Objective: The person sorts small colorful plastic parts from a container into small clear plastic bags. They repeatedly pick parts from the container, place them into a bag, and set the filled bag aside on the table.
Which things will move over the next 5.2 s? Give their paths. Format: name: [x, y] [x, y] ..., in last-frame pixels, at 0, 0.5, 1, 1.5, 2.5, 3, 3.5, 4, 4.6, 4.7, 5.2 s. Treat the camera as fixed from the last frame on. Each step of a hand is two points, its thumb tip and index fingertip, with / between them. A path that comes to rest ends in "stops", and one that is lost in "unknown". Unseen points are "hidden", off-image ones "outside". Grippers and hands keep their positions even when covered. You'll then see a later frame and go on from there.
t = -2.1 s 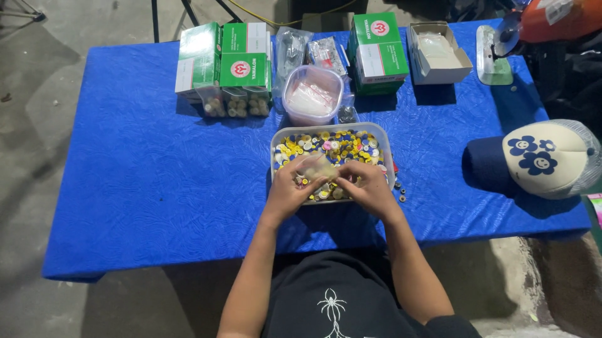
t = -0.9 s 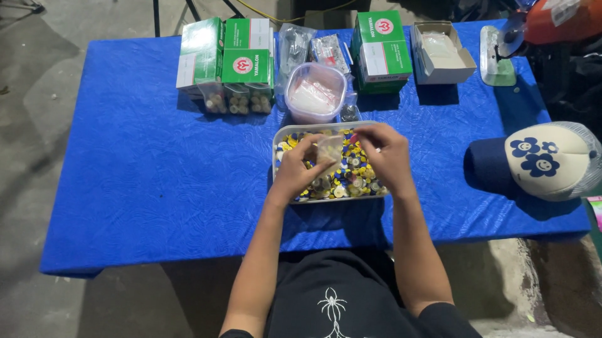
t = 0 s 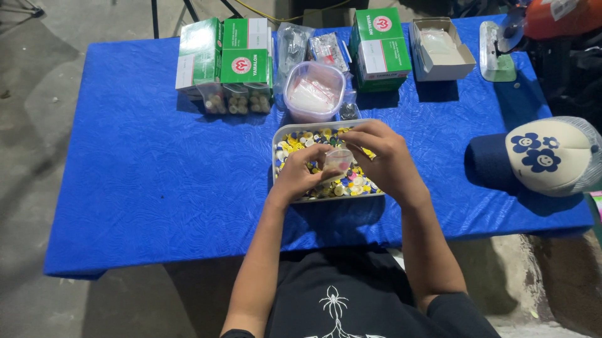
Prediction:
small clear zip bag with buttons: [337, 163] [317, 144] [311, 148] [321, 154] [319, 155] [322, 155] [321, 157] [321, 157] [320, 158] [322, 161] [332, 165]
left hand: [344, 174]/[338, 151] [326, 151]/[323, 144] [320, 152]/[318, 130] [337, 167]/[329, 145] [336, 167]/[327, 146] [341, 168]/[328, 153] [341, 168]/[331, 148] [341, 169]/[332, 151] [345, 164]/[325, 162] [343, 169]/[333, 152] [336, 167]/[328, 164]
right hand: [349, 145]/[337, 138] [360, 160]/[356, 154] [355, 146]/[356, 134] [337, 135]/[326, 131] [359, 150]/[348, 142] [347, 141]/[335, 131] [334, 141]/[324, 133] [334, 137]/[326, 131] [331, 182]/[331, 157] [331, 181]/[330, 174] [334, 178]/[335, 169]

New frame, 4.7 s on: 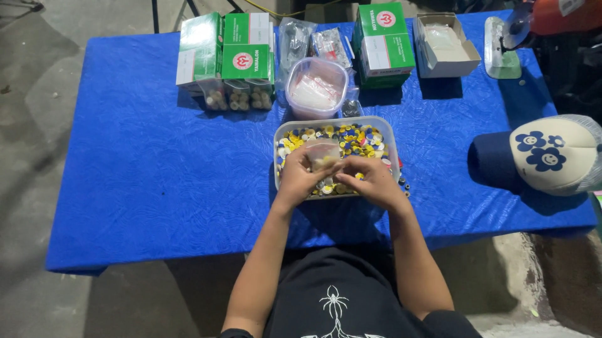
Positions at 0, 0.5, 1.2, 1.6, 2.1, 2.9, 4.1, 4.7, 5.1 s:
small clear zip bag with buttons: [324, 158] [334, 162] [344, 152] [344, 161] [340, 157] [341, 157] [339, 166] [338, 171] [341, 163]
left hand: [345, 165]/[335, 149] [338, 164]/[329, 160] [337, 166]/[334, 164] [341, 168]/[333, 167] [337, 166]/[328, 176] [341, 171]/[330, 172] [341, 168]/[331, 170] [341, 176]/[336, 172] [338, 166]/[331, 168]
right hand: [333, 177]/[332, 170] [336, 174]/[337, 166] [344, 166]/[346, 165] [342, 166]/[340, 166] [338, 176]/[336, 168] [339, 172]/[339, 169] [346, 168]/[340, 161] [345, 160]/[341, 162] [360, 145]/[361, 142]

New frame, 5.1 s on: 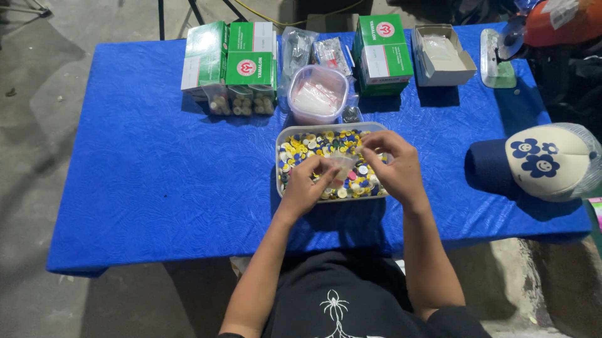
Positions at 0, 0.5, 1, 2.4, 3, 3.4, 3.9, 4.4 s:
small clear zip bag with buttons: [341, 167] [345, 160] [340, 160] [341, 176] [340, 165] [258, 108] [262, 106] [265, 106]
left hand: [338, 170]/[332, 172] [345, 174]/[336, 165] [341, 174]/[334, 174] [342, 173]/[332, 175] [339, 170]/[332, 167] [256, 112]/[254, 105] [259, 108]/[253, 103] [260, 107]/[256, 104]
right hand: [360, 150]/[361, 147] [339, 176]/[346, 174] [341, 185]/[341, 174] [345, 178]/[343, 175] [350, 172]/[350, 154] [351, 172]/[350, 157] stops

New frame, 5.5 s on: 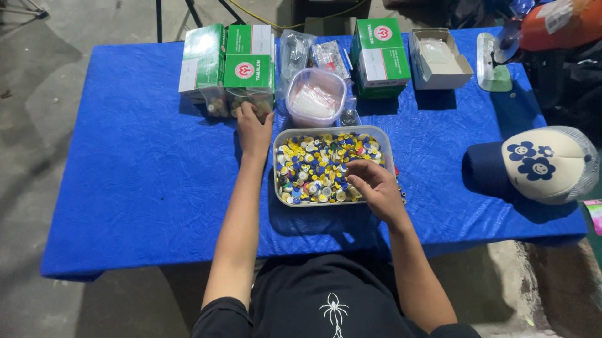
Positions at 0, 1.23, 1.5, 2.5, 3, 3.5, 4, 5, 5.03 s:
small clear zip bag: hidden [337, 181] [328, 177] [328, 167] [331, 161] [334, 161] [335, 172] [332, 184] [332, 183]
left hand: [270, 113]/[254, 109] [329, 179]/[332, 165] [315, 169]/[311, 157] [341, 199]/[333, 186] [333, 188]/[333, 184] [331, 185]/[327, 186] [339, 191]/[337, 159] [332, 190]/[333, 179] [331, 190]/[334, 179]
right hand: [348, 177]/[345, 164] [343, 181]/[344, 159] [341, 182]/[341, 161] [341, 185]/[344, 162] [336, 188]/[338, 164] [335, 190]/[337, 174] [347, 179]/[346, 174] [338, 186]/[335, 182] [337, 186]/[335, 182]

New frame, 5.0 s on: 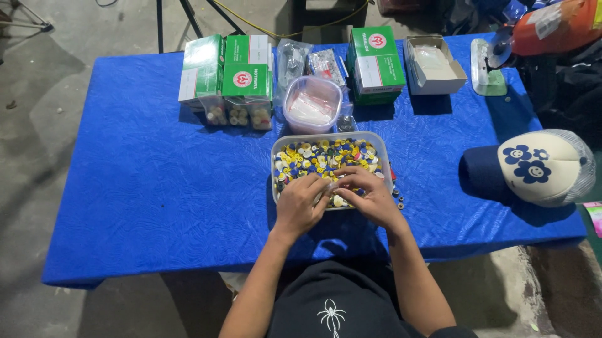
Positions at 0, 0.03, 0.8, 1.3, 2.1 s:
left hand: [330, 194]/[332, 183] [330, 194]/[332, 183] [332, 204]/[337, 178] [333, 188]/[332, 179] [319, 171]/[308, 192]

